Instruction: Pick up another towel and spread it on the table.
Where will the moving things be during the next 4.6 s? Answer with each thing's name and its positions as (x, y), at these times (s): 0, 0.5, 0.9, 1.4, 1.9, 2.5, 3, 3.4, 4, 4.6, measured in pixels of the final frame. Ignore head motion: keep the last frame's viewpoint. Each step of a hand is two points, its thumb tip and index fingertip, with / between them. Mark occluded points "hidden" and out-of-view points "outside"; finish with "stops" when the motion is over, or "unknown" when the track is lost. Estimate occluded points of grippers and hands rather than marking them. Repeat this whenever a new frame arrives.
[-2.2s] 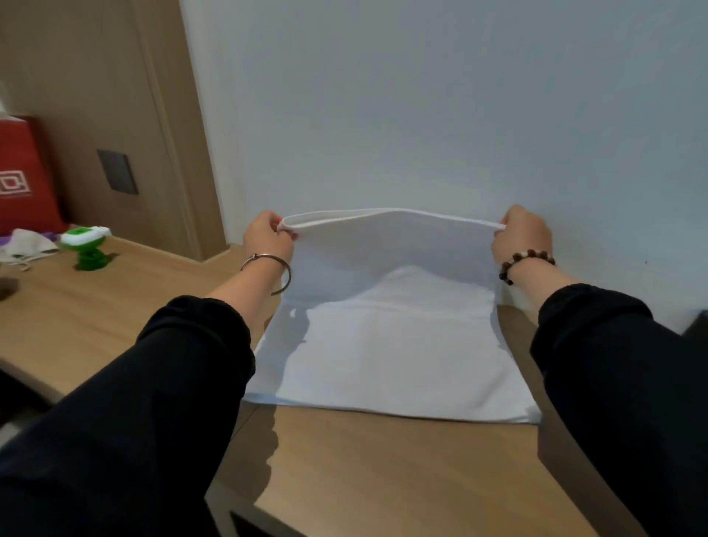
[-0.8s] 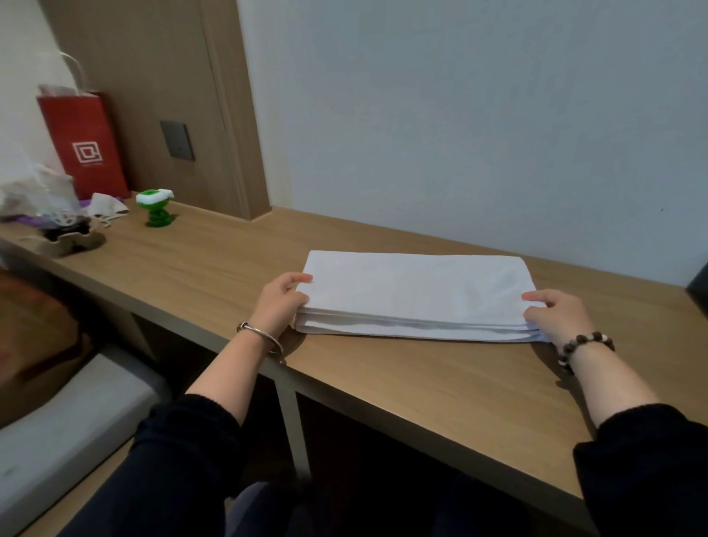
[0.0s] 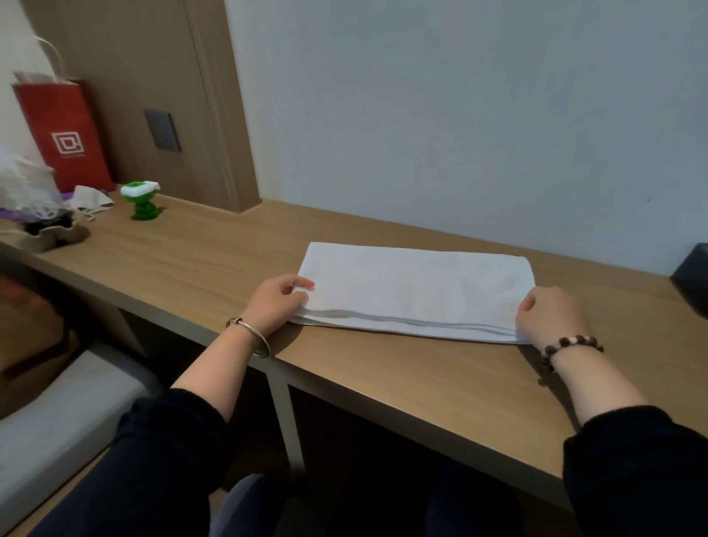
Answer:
white towel: (415, 290) (435, 291) (432, 292) (432, 290) (432, 292) (434, 293) (435, 293) (434, 289) (437, 293) (392, 289)
left hand: (302, 295)/(317, 287) (292, 324)/(305, 317) (291, 337)/(313, 320) (298, 340)/(316, 324) (282, 348)/(313, 324) (283, 345)/(317, 324) (323, 313)/(331, 313) (336, 327)/(331, 320) (313, 341)/(302, 340) (349, 291)/(352, 277)
right hand: (535, 310)/(524, 316) (327, 321)/(325, 308) (333, 320)/(327, 310) (345, 306)/(345, 304) (335, 330)/(335, 329) (332, 331)/(331, 331) (337, 325)/(330, 324) (403, 315)/(396, 315) (400, 327)/(394, 324) (368, 321)/(356, 318)

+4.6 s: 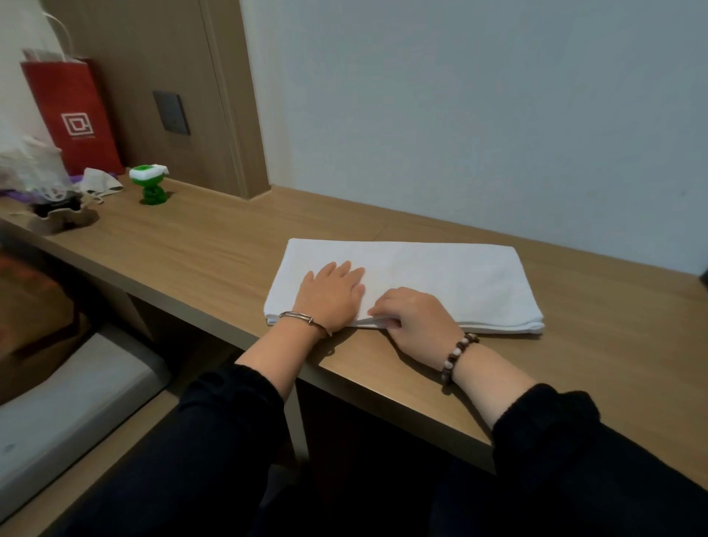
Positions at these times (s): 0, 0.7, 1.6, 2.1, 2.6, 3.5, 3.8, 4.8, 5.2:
white towel: (404, 281) (402, 284) (359, 278) (357, 278) (356, 277) (353, 278) (352, 280) (355, 285) (369, 300)
left hand: (359, 282)/(362, 267) (347, 283)/(355, 264) (378, 285)/(384, 264) (379, 285)/(382, 263) (378, 285)/(380, 262) (379, 286)/(380, 263) (379, 288)/(379, 264) (382, 293)/(377, 267) (368, 277)/(367, 272)
right hand: (378, 314)/(365, 310) (455, 333)/(444, 329) (481, 326)/(471, 322) (502, 323)/(492, 326) (501, 316)/(491, 317) (492, 302)/(489, 311) (468, 302)/(473, 312) (417, 259)/(423, 242) (427, 271)/(430, 252)

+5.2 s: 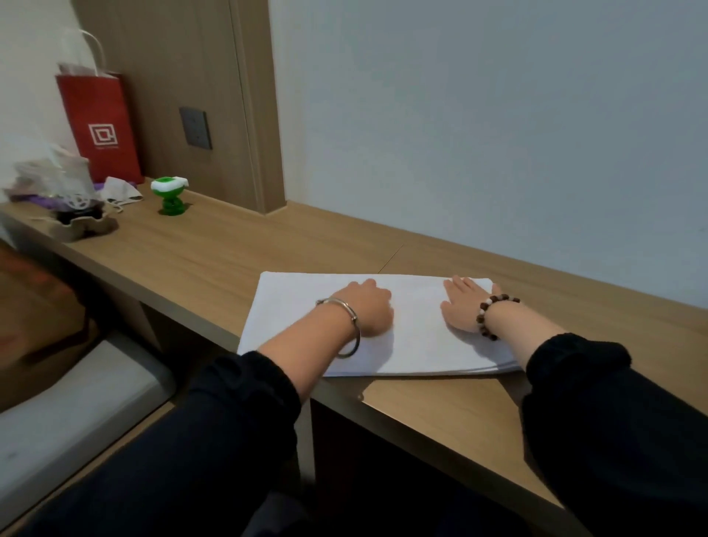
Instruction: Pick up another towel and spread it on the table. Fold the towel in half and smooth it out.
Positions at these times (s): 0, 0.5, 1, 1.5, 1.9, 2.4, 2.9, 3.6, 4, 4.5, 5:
white towel: (385, 322) (384, 322) (381, 324) (375, 324) (360, 342) (376, 341) (355, 300) outside outside hidden hidden
left hand: (387, 300)/(384, 294) (344, 293)/(337, 270) (317, 289)/(303, 266) (318, 295)/(317, 269) (340, 292)/(340, 279) (337, 295)/(341, 291) (295, 265)/(294, 268) outside unknown
right hand: (443, 296)/(446, 276) (439, 290)/(448, 273) (447, 287)/(463, 272) (442, 288)/(450, 268) (371, 291)/(383, 282) (399, 305)/(411, 298) (379, 263)/(385, 255) outside outside unknown

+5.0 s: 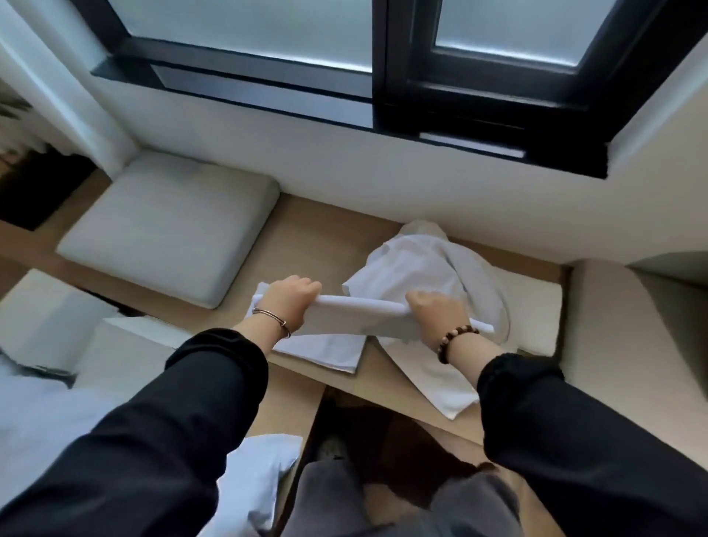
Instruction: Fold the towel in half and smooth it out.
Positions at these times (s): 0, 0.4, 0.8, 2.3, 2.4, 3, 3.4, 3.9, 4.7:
white towel: (365, 317) (318, 307) (319, 308) (305, 325) (306, 325) (301, 322) (302, 321) (300, 332) (300, 335)
left hand: (295, 301)/(309, 293) (247, 294)/(258, 292) (245, 295)/(241, 298) (255, 308)/(253, 316) (257, 311)/(253, 317) (260, 291)/(256, 295) (260, 289)/(257, 292) (284, 304)/(284, 300) (292, 305)/(287, 303)
right hand: (420, 310)/(414, 307) (396, 307)/(392, 308) (396, 313)/(402, 317) (361, 331)/(368, 346) (361, 334)/(369, 347) (369, 322)/(376, 333) (368, 316)/(382, 324) (363, 325)/(375, 331) (366, 324)/(369, 335)

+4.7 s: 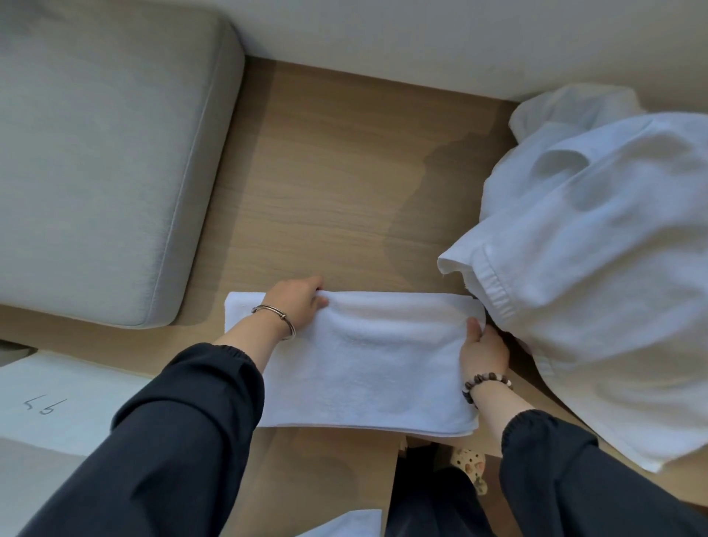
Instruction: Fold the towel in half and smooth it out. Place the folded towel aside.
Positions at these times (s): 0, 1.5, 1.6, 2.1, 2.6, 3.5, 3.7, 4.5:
white towel: (356, 361) (362, 352) (363, 350) (366, 343) stops
white towel: (608, 271) (608, 271) (608, 271) (608, 271) (608, 271) (610, 280) (630, 284) (617, 290)
left hand: (321, 294)/(312, 292) (326, 329)/(307, 292) (329, 326)/(313, 288) (378, 339)/(373, 293) (586, 281)/(588, 192) (692, 263)/outside (694, 272)/(703, 118) (687, 287)/(688, 271)
right hand: (473, 317)/(472, 328) (389, 352)/(382, 313) (395, 349)/(393, 313) (419, 375)/(419, 330) (664, 299)/outside outside/(692, 248) outside outside

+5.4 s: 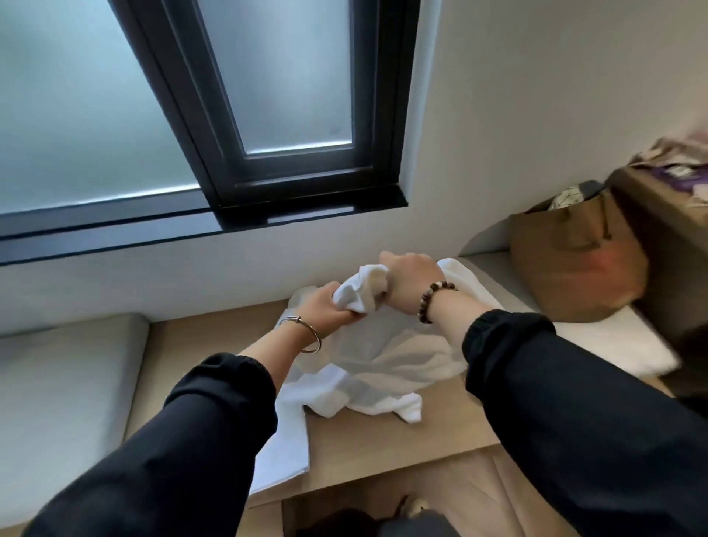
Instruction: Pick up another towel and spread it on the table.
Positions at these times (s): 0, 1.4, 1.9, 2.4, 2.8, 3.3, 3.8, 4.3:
white towel: (382, 343) outside outside outside outside outside outside outside
left hand: (364, 314)/(349, 310) outside outside outside outside outside outside outside
right hand: (383, 281)/(389, 274) outside outside outside outside outside outside outside

